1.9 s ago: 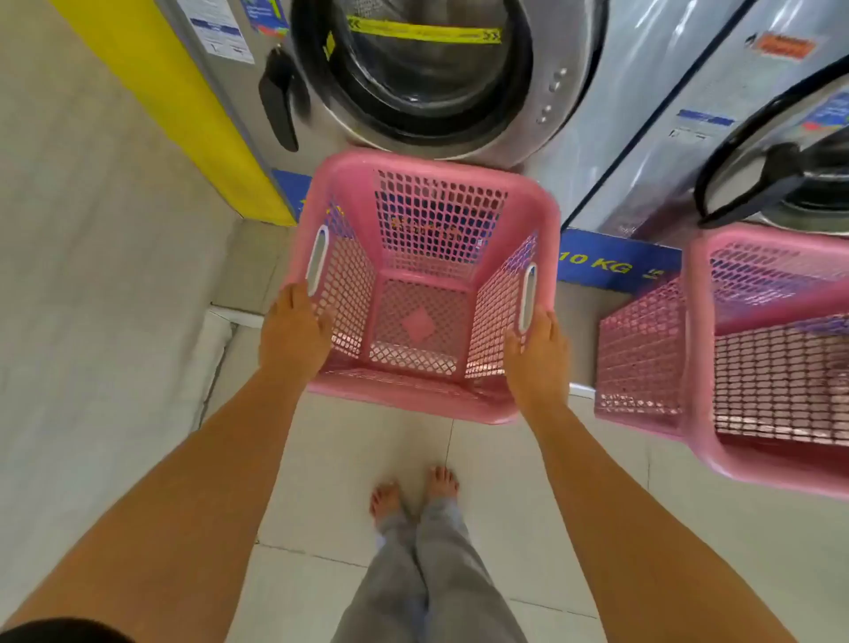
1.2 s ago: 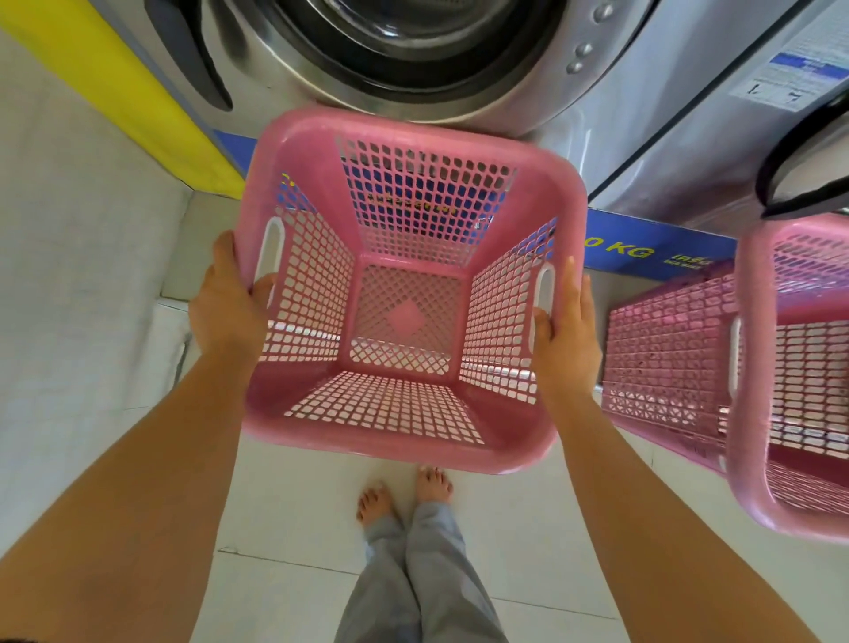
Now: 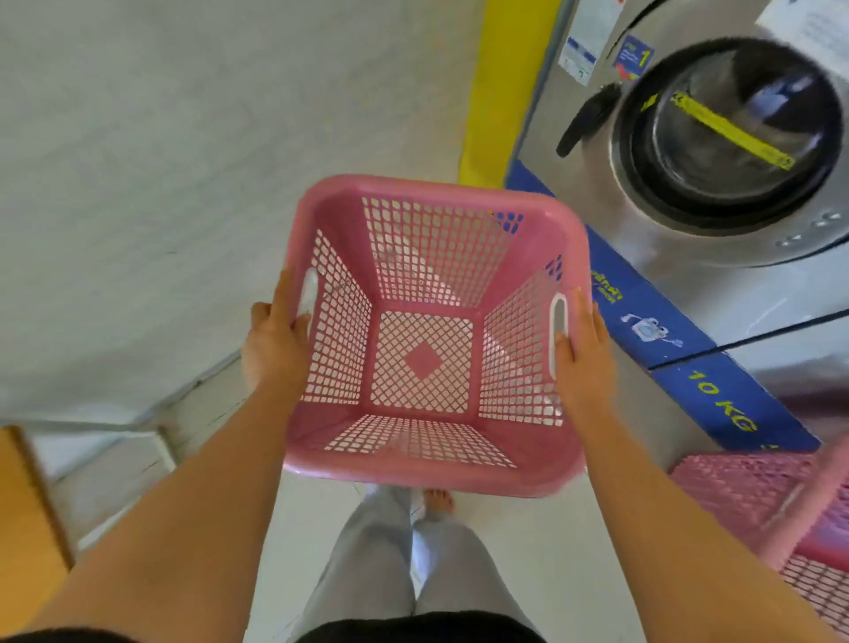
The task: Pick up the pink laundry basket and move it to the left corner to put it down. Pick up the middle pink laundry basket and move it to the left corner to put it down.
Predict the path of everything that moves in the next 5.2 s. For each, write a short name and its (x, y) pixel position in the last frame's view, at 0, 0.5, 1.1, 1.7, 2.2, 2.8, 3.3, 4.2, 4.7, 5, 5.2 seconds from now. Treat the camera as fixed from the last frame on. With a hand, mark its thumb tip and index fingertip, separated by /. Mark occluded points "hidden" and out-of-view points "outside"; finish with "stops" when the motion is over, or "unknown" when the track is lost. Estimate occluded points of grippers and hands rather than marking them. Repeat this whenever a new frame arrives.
pink square laundry basket: (431, 338) (298, 397) (253, 406) (252, 397) (254, 403) (242, 386) stops
left hand: (301, 314)/(288, 268) (84, 469)/(45, 427) (66, 481)/(26, 459) (97, 464)/(58, 444) (87, 471)/(49, 450) (98, 454)/(60, 446) (180, 430)/(158, 407) outside/(650, 605) outside outside outside/(840, 557)
right hand: (566, 331)/(582, 287) (362, 345)/(359, 304) (267, 350)/(252, 320) (255, 344)/(241, 319) (250, 348)/(241, 320) (250, 353)/(249, 323) (296, 390)/(306, 356) outside outside outside outside

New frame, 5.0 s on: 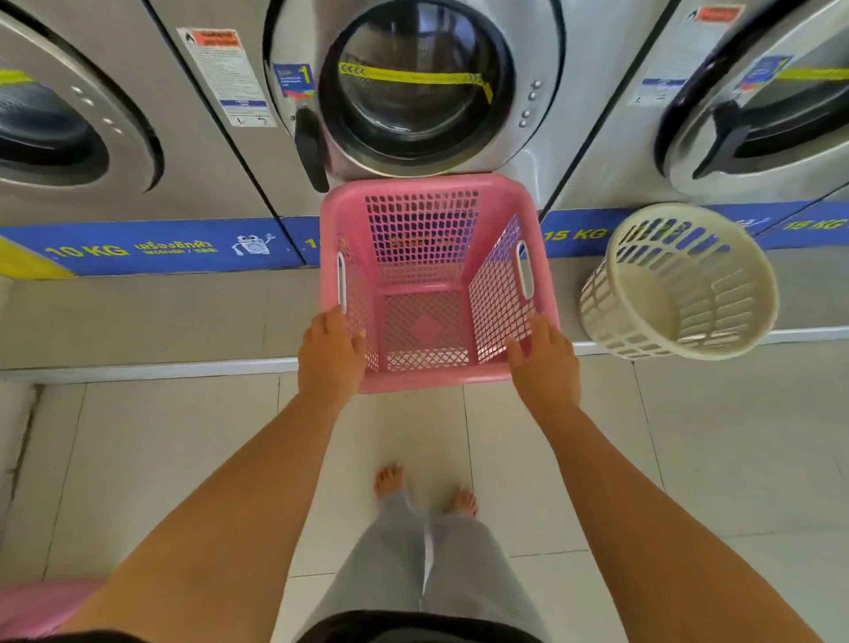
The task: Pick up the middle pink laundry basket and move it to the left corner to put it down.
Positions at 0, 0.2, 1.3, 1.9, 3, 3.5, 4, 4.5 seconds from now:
pink square laundry basket: (432, 284) (432, 284) (430, 309) (327, 366) outside outside outside outside
left hand: (356, 335)/(337, 314) (357, 318)/(333, 300) (343, 290)/(312, 260) (153, 439)/(75, 423) unknown
right hand: (513, 343)/(531, 319) (515, 313)/(535, 283) (531, 271)/(531, 234) (420, 285)/(399, 238) outside outside outside outside

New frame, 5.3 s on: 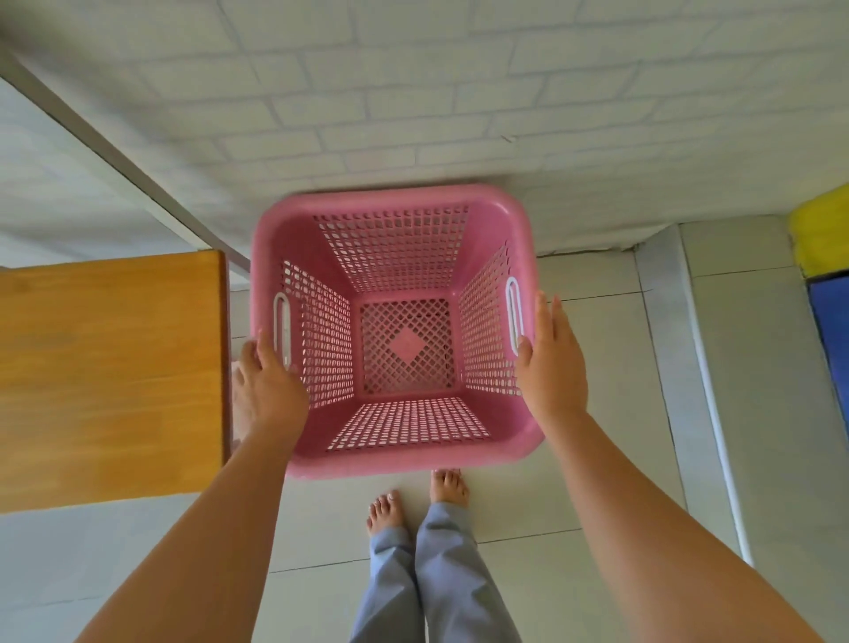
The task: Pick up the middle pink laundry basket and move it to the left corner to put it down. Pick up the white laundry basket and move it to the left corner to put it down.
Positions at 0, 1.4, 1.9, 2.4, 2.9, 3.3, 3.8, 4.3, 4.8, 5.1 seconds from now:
pink square laundry basket: (401, 331) (425, 344) stops
left hand: (287, 370)/(260, 330) outside outside outside outside outside outside outside outside outside
right hand: (527, 338)/(545, 295) outside unknown

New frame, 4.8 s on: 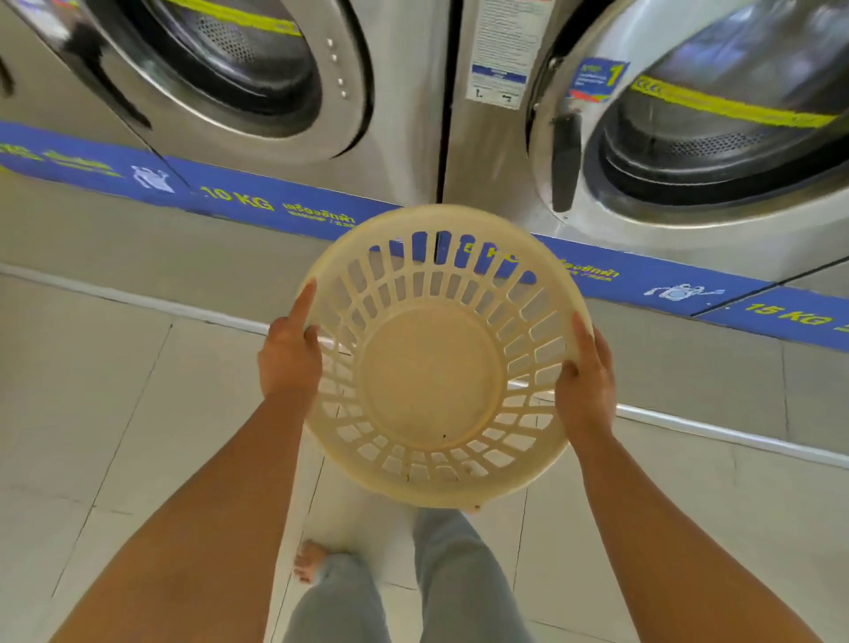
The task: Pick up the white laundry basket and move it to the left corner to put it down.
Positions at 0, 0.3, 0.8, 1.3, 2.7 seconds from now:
white round laundry basket: (439, 358) (293, 393) outside outside outside
left hand: (311, 326)/(307, 280) (98, 406)/(92, 358) outside outside outside
right hand: (578, 369)/(581, 316) (436, 368)/(428, 308) (79, 386)/(33, 328) outside outside

